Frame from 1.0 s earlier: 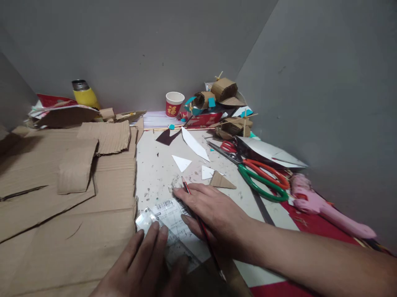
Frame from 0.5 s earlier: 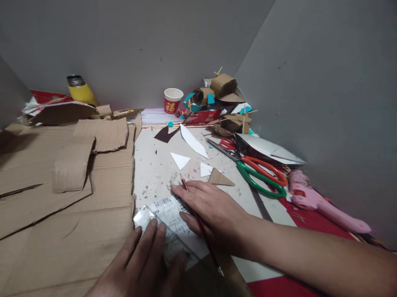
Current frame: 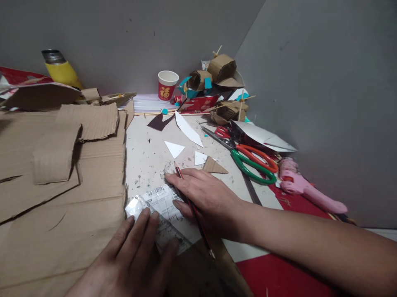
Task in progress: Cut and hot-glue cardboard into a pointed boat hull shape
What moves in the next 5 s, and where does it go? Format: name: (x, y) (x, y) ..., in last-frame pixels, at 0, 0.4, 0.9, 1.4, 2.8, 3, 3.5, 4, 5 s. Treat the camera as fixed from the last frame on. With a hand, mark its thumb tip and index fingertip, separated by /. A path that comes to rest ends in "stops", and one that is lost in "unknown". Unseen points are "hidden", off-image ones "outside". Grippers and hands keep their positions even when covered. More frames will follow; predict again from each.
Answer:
red and black pencil: (194, 209) (198, 204) (240, 203) (221, 185) (184, 187) (183, 186) (191, 181) (197, 184) (195, 183)
spiked cardboard piece with white label: (189, 251) (193, 247) (193, 245) (194, 244) (192, 245) stops
left hand: (162, 273)/(173, 245) (160, 278)/(173, 247) (158, 274)/(170, 247) (157, 270)/(170, 246) (159, 257)/(172, 239) (159, 259)/(173, 240) (158, 266)/(172, 244) unknown
right hand: (175, 200)/(165, 179) (182, 192)/(169, 173) (204, 192)/(170, 185) (189, 180)/(168, 184) (154, 195)/(149, 201) (154, 195)/(149, 201) (164, 202)/(160, 205) (175, 209)/(176, 218) (170, 209)/(174, 216)

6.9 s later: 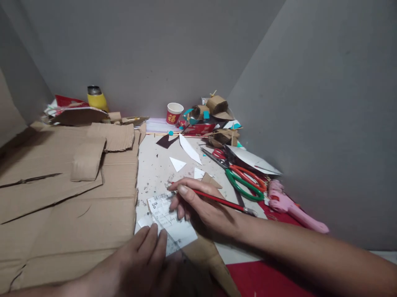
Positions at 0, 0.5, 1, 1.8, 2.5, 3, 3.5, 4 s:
red and black pencil: (211, 199) (239, 225) (247, 238) (267, 237) (235, 208) (222, 221) (228, 212) (210, 184)
clear plastic ruler: (174, 252) outside outside (216, 242) (73, 263) (50, 273) (50, 273) hidden
spiked cardboard piece with white label: (189, 246) (196, 261) (196, 261) (196, 261) (196, 261) (189, 266) outside hidden
left hand: (168, 273)/(178, 253) (158, 271)/(169, 269) (178, 292)/(177, 288) (161, 211)/(153, 173) (59, 216)/(72, 192) (155, 227)/(141, 202) (182, 255)/(177, 226) outside/(179, 234)
right hand: (179, 185)/(169, 192) (212, 211)/(201, 207) (217, 229)/(206, 219) (237, 249)/(209, 214) (211, 203)/(201, 190) (203, 223)/(195, 204) (210, 213)/(199, 190) (200, 198)/(189, 174)

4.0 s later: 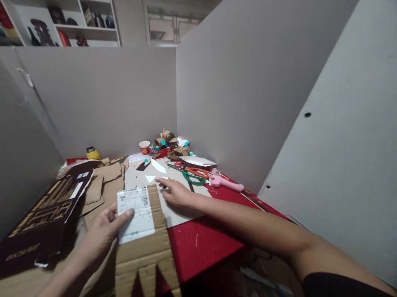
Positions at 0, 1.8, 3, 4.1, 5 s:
spiked cardboard piece with white label: (142, 238) (129, 183) (89, 187) (92, 189) (95, 189)
large scissors with green and orange handles: (190, 174) (169, 160) (159, 207) (151, 216) (156, 217)
right hand: (163, 193)/(154, 181) (154, 174)/(164, 170) (163, 225)/(161, 220) (155, 233)/(161, 231) (160, 233)/(164, 231)

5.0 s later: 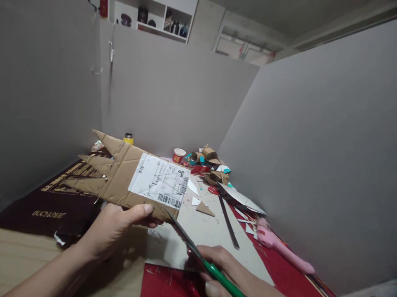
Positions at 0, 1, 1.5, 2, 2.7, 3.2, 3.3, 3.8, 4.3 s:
spiked cardboard piece with white label: (138, 177) (138, 181) (139, 180) (142, 182) (144, 184) (147, 184) (147, 184) (145, 183) (149, 188)
left hand: (155, 203)/(159, 203) (156, 205)/(159, 209) (155, 204)/(159, 214) (162, 211)/(162, 221) (161, 209)/(162, 214) (162, 210)/(162, 219) (162, 210)/(162, 219) (160, 206)/(163, 212) (163, 212)/(165, 227)
right hand: (206, 290)/(196, 276) (199, 283)/(203, 285) (197, 282)/(208, 286) (203, 287)/(200, 287) (197, 278)/(209, 288) (197, 277)/(201, 286) (196, 276)/(204, 287) (195, 276)/(207, 287) (196, 276)/(206, 284)

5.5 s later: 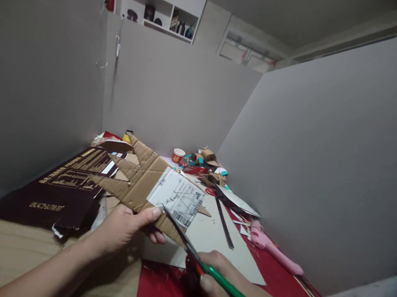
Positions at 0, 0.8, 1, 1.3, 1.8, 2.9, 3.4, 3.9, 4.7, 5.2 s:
spiked cardboard piece with white label: (153, 186) (153, 185) (153, 186) (153, 184) (154, 184) (132, 165) (171, 204) (195, 189) (143, 157) (134, 155)
large scissors with green and orange handles: (194, 252) (193, 253) (194, 254) (195, 253) (197, 254) (209, 263) (239, 220) (247, 220) hidden hidden
left hand: (164, 208)/(164, 229) (163, 208)/(162, 230) (162, 207)/(163, 224) (162, 205)/(165, 213) (160, 207)/(162, 212) (136, 180)/(139, 179) (175, 219)/(173, 198) (186, 249)/(187, 215) (159, 196)/(154, 191) (150, 190)/(148, 187)
right hand: (200, 280)/(206, 289) (198, 278)/(204, 286) (199, 277)/(203, 285) (200, 275)/(204, 285) (201, 274)/(209, 287) outside/(223, 289) (217, 233)/(206, 230) (214, 222)/(208, 217) unknown

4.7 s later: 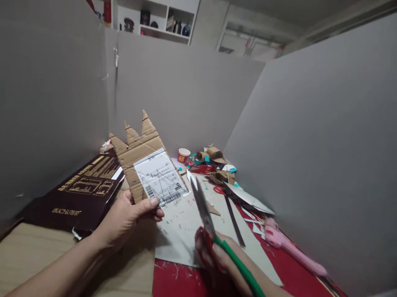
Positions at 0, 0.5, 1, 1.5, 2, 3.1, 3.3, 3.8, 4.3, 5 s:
spiked cardboard piece with white label: (146, 163) (138, 162) (152, 170) (154, 171) (155, 174) (155, 174) (155, 173) (160, 179) stops
left hand: (163, 199)/(159, 194) (154, 194)/(153, 191) (167, 205)/(160, 205) (169, 208)/(163, 207) (169, 209)/(164, 208) (168, 212)/(165, 212) (166, 205)/(164, 209) (171, 213)/(169, 227) (170, 212)/(170, 218) (169, 210)/(171, 199)

